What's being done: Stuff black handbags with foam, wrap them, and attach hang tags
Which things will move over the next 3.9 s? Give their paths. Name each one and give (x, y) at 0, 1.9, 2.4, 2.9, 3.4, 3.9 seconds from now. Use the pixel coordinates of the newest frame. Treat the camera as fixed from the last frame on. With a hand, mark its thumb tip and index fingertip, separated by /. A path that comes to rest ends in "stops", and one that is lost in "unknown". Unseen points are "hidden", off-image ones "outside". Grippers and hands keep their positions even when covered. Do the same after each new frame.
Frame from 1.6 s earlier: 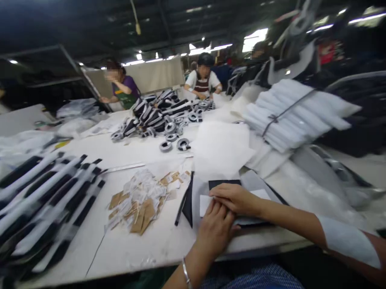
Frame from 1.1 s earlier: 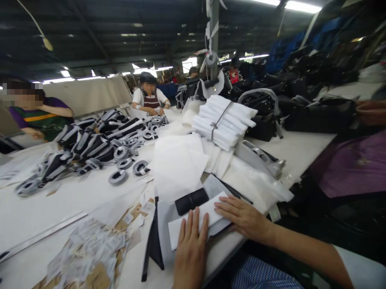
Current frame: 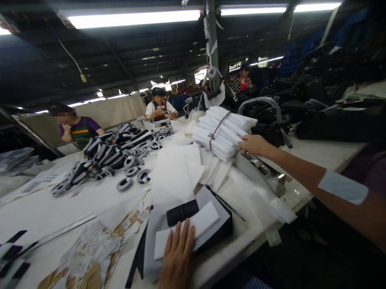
white foam sheets: (176, 173) (175, 164) (176, 148) (176, 144) stops
right hand: (238, 142)/(239, 144) (185, 187)/(173, 178) (175, 156)/(172, 150) (185, 165)/(182, 163) (223, 232)/(207, 230) (241, 237)/(232, 225)

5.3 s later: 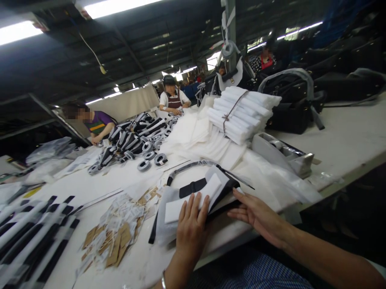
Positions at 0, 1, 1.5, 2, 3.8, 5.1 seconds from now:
black handbag wrapped in foam: (196, 199) (193, 195) (188, 196) (193, 192) (186, 186) (179, 181)
white rectangular foam pad: (194, 201) (188, 197) (185, 198) (183, 192) (169, 195) hidden
thin translucent foam strip: hidden (266, 186) (270, 198) (232, 209) hidden (212, 199)
left hand: (209, 218)/(207, 197) (193, 210)/(199, 193) (191, 211)/(197, 194) (192, 210)/(190, 189) (183, 205)/(176, 185) (177, 199)/(162, 183)
right hand: (232, 190)/(226, 191) (266, 175)/(260, 166) (258, 194)/(253, 181) (243, 240)/(227, 221) unknown

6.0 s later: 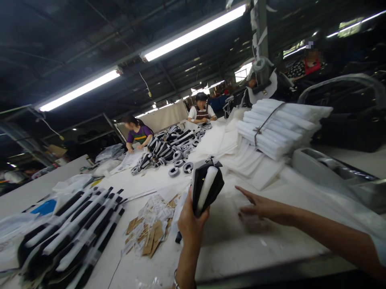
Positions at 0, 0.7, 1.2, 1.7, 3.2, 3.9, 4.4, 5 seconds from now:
black handbag wrapped in foam: (204, 190) (208, 190) (211, 194) (220, 205) (221, 210) stops
white rectangular foam pad: hidden hidden hidden (217, 205) (224, 211) stops
thin translucent foam strip: (253, 221) (274, 239) (268, 247) (266, 249) (266, 249) (266, 249) (266, 249) (269, 251)
left hand: (203, 206)/(189, 189) (204, 207)/(191, 189) (208, 209)/(197, 190) (223, 220)/(230, 203) (242, 227)/(245, 212) (241, 227)/(244, 211) (242, 229)/(244, 212) (245, 230)/(247, 213)
right hand: (240, 205)/(235, 186) (258, 217)/(250, 201) (237, 219)/(231, 204) (261, 175)/(249, 178) (220, 184)/(222, 176) (226, 178)/(220, 159) (258, 213)/(243, 213) (262, 230)/(247, 224)

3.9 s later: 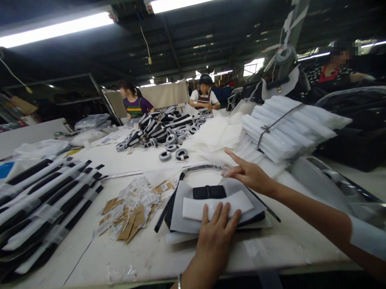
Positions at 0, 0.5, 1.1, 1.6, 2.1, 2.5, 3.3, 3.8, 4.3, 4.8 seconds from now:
thin translucent foam strip: (256, 250) (256, 250) (265, 259) (253, 230) (260, 248) (265, 264) (266, 277) (276, 283) (265, 246) (266, 245)
left hand: (234, 227)/(240, 212) (234, 229)/(240, 212) (237, 231)/(244, 214) (238, 228)/(244, 214) (235, 228)/(243, 212) (243, 238)/(244, 214) (238, 229)/(244, 214) (238, 229)/(245, 215) (238, 229)/(245, 215) (249, 228)/(244, 213)
right hand: (228, 174)/(224, 152) (257, 217)/(241, 215) (261, 237)/(246, 229) (225, 196)/(225, 195) (260, 243)/(243, 214) (264, 233)/(247, 226) (280, 285)/(261, 278) (288, 286)/(269, 276) (271, 243)/(261, 242) (271, 242)/(254, 233)

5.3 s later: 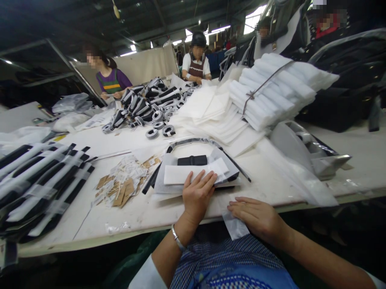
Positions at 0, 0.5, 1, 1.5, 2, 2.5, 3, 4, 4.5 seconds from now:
thin translucent foam strip: (233, 218) (235, 216) (218, 175) (222, 174) (218, 170) stops
piece of clear tape: hidden hidden hidden hidden hidden hidden (321, 143) (351, 181) (274, 183)
right hand: (241, 215)/(231, 215) (246, 212)/(232, 213) (217, 165)/(216, 167) (215, 167)/(218, 163) (214, 161)/(216, 159) (330, 133)/(329, 143) (327, 127)/(326, 136) (365, 186)/(353, 184) (278, 185)/(271, 185)

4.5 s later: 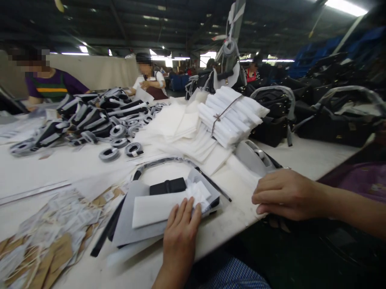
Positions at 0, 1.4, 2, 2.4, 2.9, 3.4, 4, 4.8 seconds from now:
white rectangular foam pad: (171, 206) (171, 206) (171, 206) (171, 206) (171, 206) (171, 206) (171, 206) (178, 203)
piece of clear tape: (256, 206) (194, 193) (190, 180) (194, 187) (191, 186) (194, 189) hidden hidden
left hand: (194, 217)/(200, 205) (197, 216)/(201, 208) (196, 216)/(201, 208) (199, 219)/(204, 207) (198, 220)/(206, 210) (199, 219)/(206, 210) (195, 220)/(202, 209) (148, 232)/(158, 215)
right hand: (259, 207)/(253, 208) (193, 195)/(193, 181) (183, 179)/(186, 175) (191, 197)/(177, 175) (185, 185)/(177, 172) (192, 198)/(176, 177) (202, 211)/(190, 201) (200, 237)/(193, 240)

